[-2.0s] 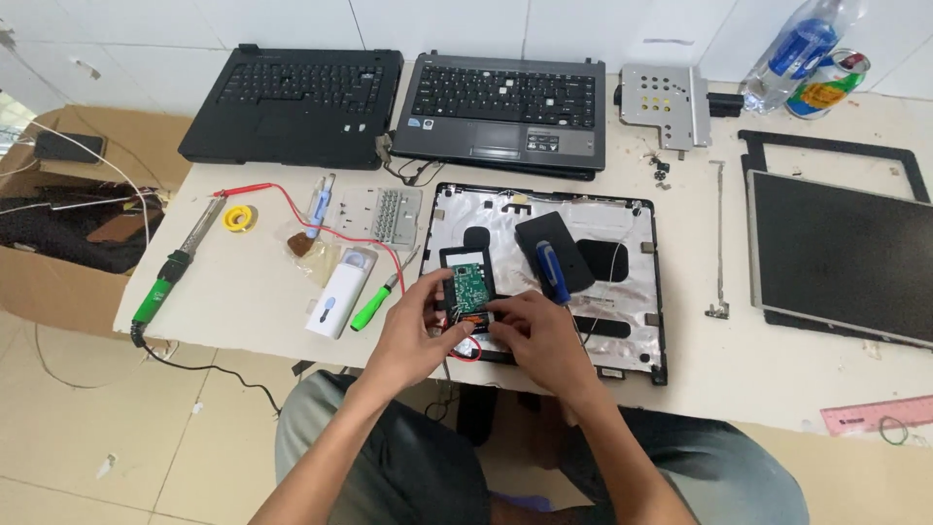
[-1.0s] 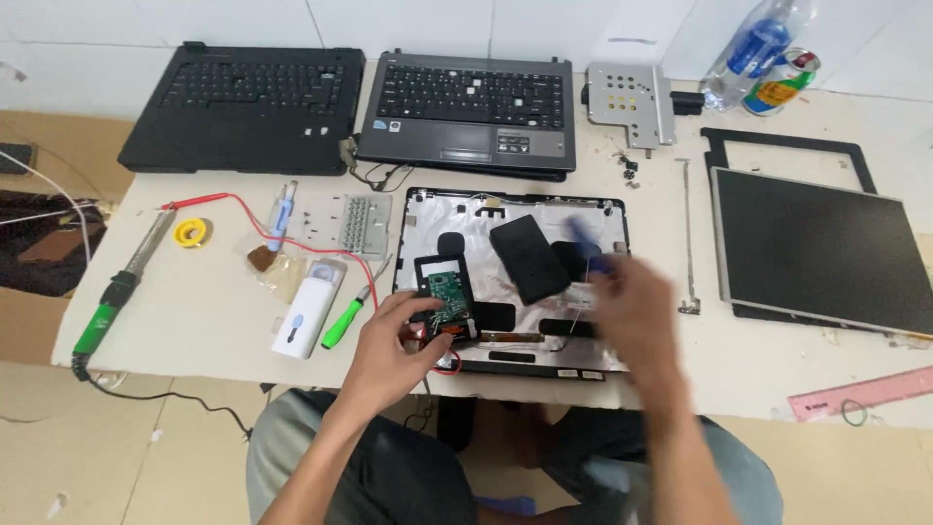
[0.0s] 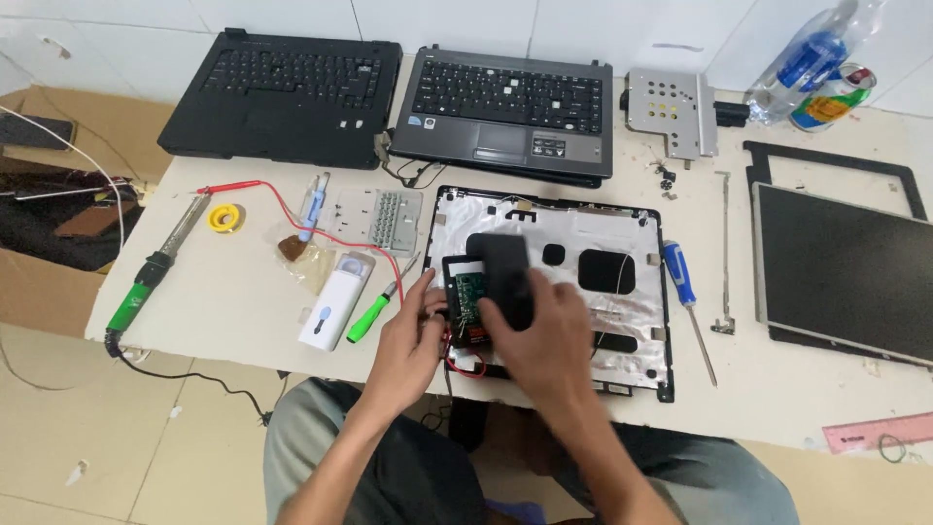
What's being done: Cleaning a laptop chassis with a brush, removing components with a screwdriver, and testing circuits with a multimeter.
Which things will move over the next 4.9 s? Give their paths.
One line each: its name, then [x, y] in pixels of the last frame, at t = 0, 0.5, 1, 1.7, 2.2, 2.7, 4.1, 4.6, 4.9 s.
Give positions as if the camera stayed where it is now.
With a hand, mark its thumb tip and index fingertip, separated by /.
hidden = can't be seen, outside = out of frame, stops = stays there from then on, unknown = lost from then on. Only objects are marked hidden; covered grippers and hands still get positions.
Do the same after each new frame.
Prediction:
black multimeter body with green circuit board: [466, 299] [465, 307] [451, 292] [454, 303] [466, 312] [494, 346] [471, 315] [475, 322] [501, 347]
black plastic multimeter back cover: [504, 281] [468, 302] [450, 287] [466, 302] [476, 311] [500, 330] [477, 315] [479, 332] [503, 360]
left hand: [436, 323]/[434, 273] [459, 313]/[444, 284] [437, 298]/[438, 284] [459, 293]/[478, 301] [466, 291]/[487, 316] [472, 303]/[464, 305] [469, 336]/[470, 317] [481, 360]/[482, 327] [488, 381]/[494, 342]
right hand: [482, 307]/[530, 274] [449, 323]/[489, 292] [479, 343]/[496, 297] [465, 368]/[488, 323] [487, 363]/[485, 322] [517, 355]/[523, 322] [509, 376]/[506, 317] [503, 376]/[503, 340] [527, 377]/[534, 323]

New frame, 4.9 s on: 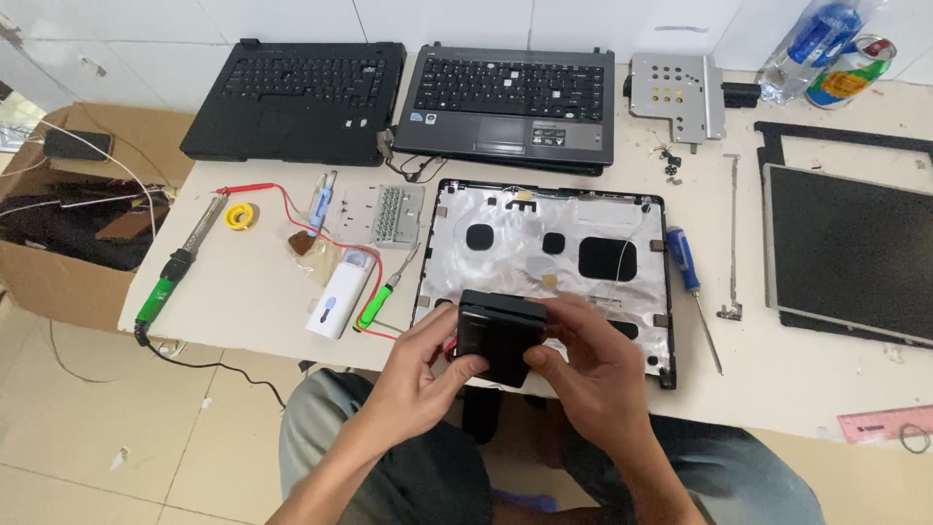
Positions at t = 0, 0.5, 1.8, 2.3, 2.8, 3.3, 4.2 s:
black multimeter body with green circuit board: [500, 328] [507, 333] [490, 290] [500, 295] [498, 296] [490, 294] [515, 316]
black plastic multimeter back cover: [499, 340] [507, 343] [491, 298] [502, 301] [500, 304] [490, 298] [515, 313]
left hand: [486, 361]/[493, 324] [482, 352]/[492, 304] [469, 308]/[452, 281] [476, 333]/[466, 305] [447, 320]/[452, 297] [450, 325]/[449, 295] [468, 326]/[479, 293]
right hand: [526, 357]/[533, 305] [527, 357]/[530, 317] [545, 301]/[540, 275] [536, 284]/[538, 259] [523, 287]/[526, 272] [519, 304]/[528, 273] [512, 326]/[510, 292]

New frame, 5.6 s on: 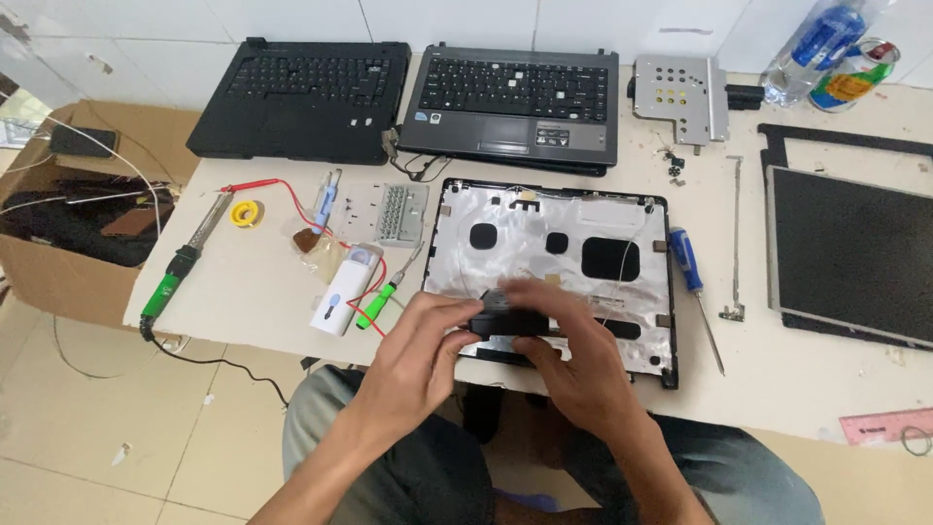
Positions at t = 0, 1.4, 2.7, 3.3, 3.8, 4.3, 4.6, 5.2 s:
blue-handled screwdriver: [694, 286] [694, 286] [694, 286] [741, 271] [528, 219] [403, 248] [401, 250] [447, 247]
black multimeter body with green circuit board: [509, 319] [495, 305] [504, 284] [485, 278] [476, 278] [490, 275] [489, 271] [480, 274]
black plastic multimeter back cover: [509, 314] [492, 300] [504, 281] [484, 275] [477, 275] [491, 271] [490, 268] [481, 269]
left hand: [470, 334]/[480, 304] [450, 308]/[468, 323] [518, 332]/[471, 290] [508, 325]/[452, 274] [491, 326]/[443, 278] [482, 329]/[445, 280] [484, 333]/[447, 281] [489, 341]/[451, 290]
right hand: [519, 347]/[513, 300] [487, 307]/[533, 266] [594, 259]/[588, 257] [745, 278]/[754, 288] [519, 220]/[520, 211] [388, 254]/[388, 230] [392, 261]/[386, 235] [442, 267]/[444, 239]

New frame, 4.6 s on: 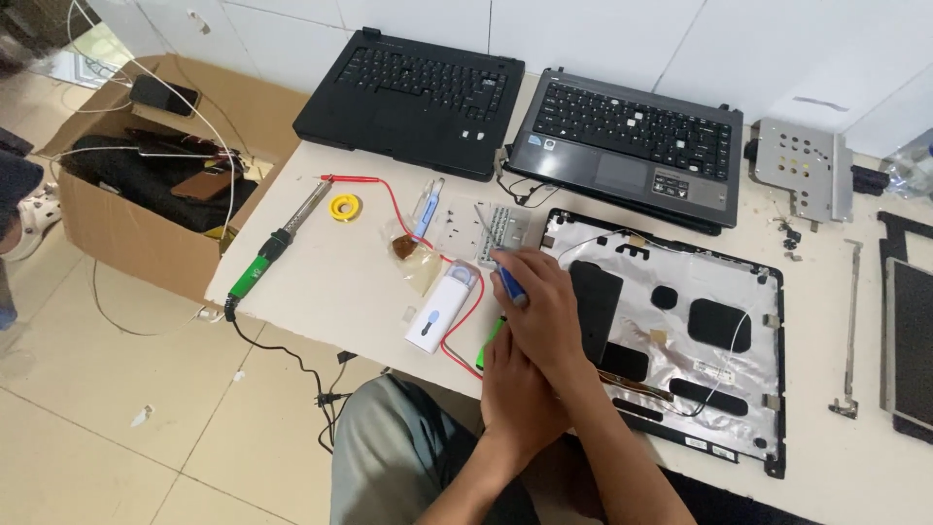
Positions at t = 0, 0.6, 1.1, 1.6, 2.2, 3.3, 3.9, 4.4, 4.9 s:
blue-handled screwdriver: [503, 270] [566, 281] [685, 344] [742, 389] [769, 378] [681, 292] [769, 309] [746, 312] [755, 305]
black multimeter body with green circuit board: [593, 311] [591, 314] [601, 309] [601, 309] [602, 314] [582, 312] [593, 299] [588, 296] [583, 292]
black plastic multimeter back cover: [595, 308] [592, 309] [601, 306] [601, 306] [602, 311] [583, 309] [594, 296] [589, 292] [584, 288]
left hand: [575, 374]/[547, 313] [588, 386]/[559, 325] [574, 322]/[572, 295] [595, 356]/[600, 347] [602, 358]/[606, 320] [596, 350]/[596, 324] [616, 306]/[622, 312] [592, 328]/[602, 320] [607, 320]/[621, 320]
right hand: [495, 281]/[495, 253] [562, 302]/[566, 272] [720, 353]/[699, 340] [755, 390]/[733, 376] [787, 364]/[764, 370] [629, 278]/[651, 301] [671, 282]/[703, 247] [649, 302]/[681, 271] [650, 286]/[698, 254]

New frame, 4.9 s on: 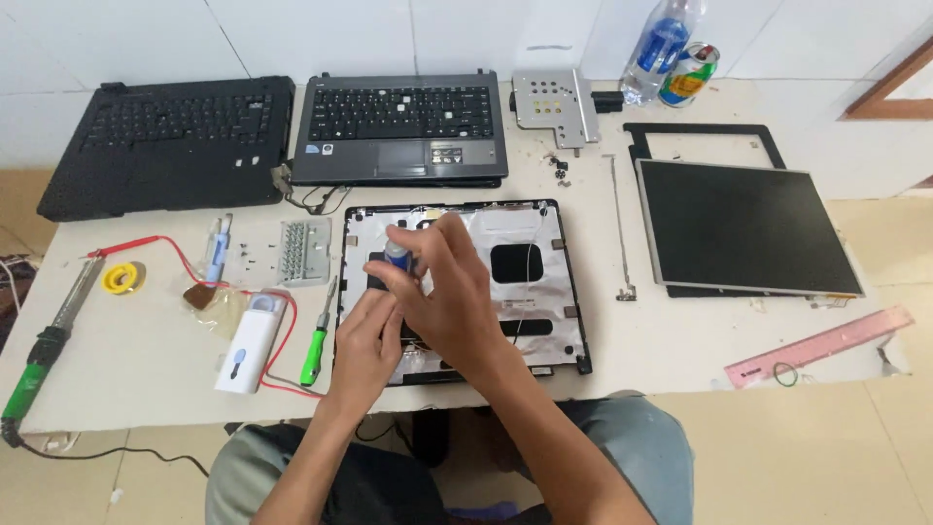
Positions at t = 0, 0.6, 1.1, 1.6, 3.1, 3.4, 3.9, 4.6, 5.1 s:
blue-handled screwdriver: [398, 261] [387, 281] [394, 276] [397, 279] [412, 264] [397, 276] [403, 278] [254, 289] [265, 279]
black plastic multimeter back cover: [382, 281] [384, 284] [385, 283] [387, 284] [396, 290] [394, 292] [394, 292] [406, 287] [405, 270]
left hand: [400, 305]/[412, 299] [397, 305]/[416, 294] [398, 307]/[412, 280] [408, 304]/[413, 285] [423, 325]/[395, 292] [417, 329]/[387, 295] [409, 333]/[390, 302] [397, 327]/[381, 303] [387, 332]/[380, 304]
right hand: [372, 267]/[387, 228] [381, 268]/[371, 232] [392, 259]/[394, 225] [385, 258]/[396, 224] [396, 270]/[390, 226] [393, 271]/[394, 233] [411, 266]/[434, 230] [260, 308]/[275, 277] [274, 295]/[299, 261]

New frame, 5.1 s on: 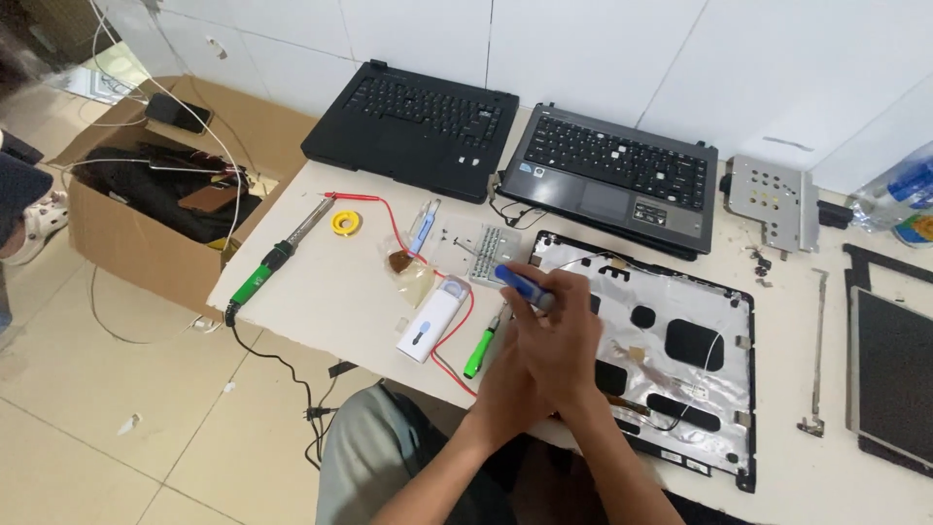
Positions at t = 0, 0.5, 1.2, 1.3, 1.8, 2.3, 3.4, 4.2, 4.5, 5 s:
blue-handled screwdriver: [504, 273] [539, 274] [546, 268] [548, 268] [614, 330] [717, 373] [693, 345] [646, 323] [640, 323] [652, 328]
black plastic multimeter back cover: [590, 308] [557, 332] [557, 332] [557, 332] [557, 332] [557, 332] [570, 325] stops
left hand: [565, 359]/[571, 331] [470, 268]/[453, 246] [452, 257]/[457, 247] [448, 263]/[453, 248] [517, 301]/[526, 283] [572, 351]/[582, 322] [564, 368]/[569, 322] [576, 361]/[573, 337] [572, 354]/[573, 341] [564, 359]/[567, 334]
right hand: [505, 289]/[540, 270] [551, 286]/[592, 282] [558, 277]/[592, 272] [560, 280]/[596, 274] [653, 352]/[683, 350] [778, 398]/[807, 386] [720, 335]/[763, 310] [625, 324]/[652, 280] [617, 328]/[642, 287] [652, 319]/[688, 286]

